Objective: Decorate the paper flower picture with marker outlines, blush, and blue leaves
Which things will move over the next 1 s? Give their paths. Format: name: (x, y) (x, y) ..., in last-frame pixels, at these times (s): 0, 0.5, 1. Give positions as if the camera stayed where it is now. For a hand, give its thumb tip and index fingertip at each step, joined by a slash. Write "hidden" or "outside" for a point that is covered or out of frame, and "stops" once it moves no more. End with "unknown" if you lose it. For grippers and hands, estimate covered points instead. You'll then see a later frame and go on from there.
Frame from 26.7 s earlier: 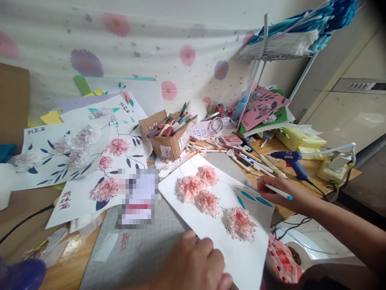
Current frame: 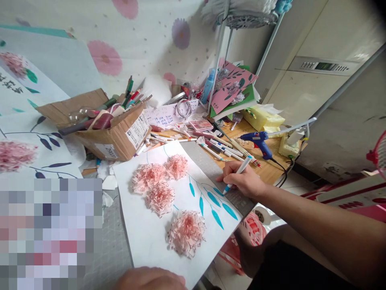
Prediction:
white marker with blue ends: (238, 174) (246, 164) (269, 170)
right hand: (225, 180)/(231, 181) (231, 163)/(239, 168) (246, 165)/(237, 163)

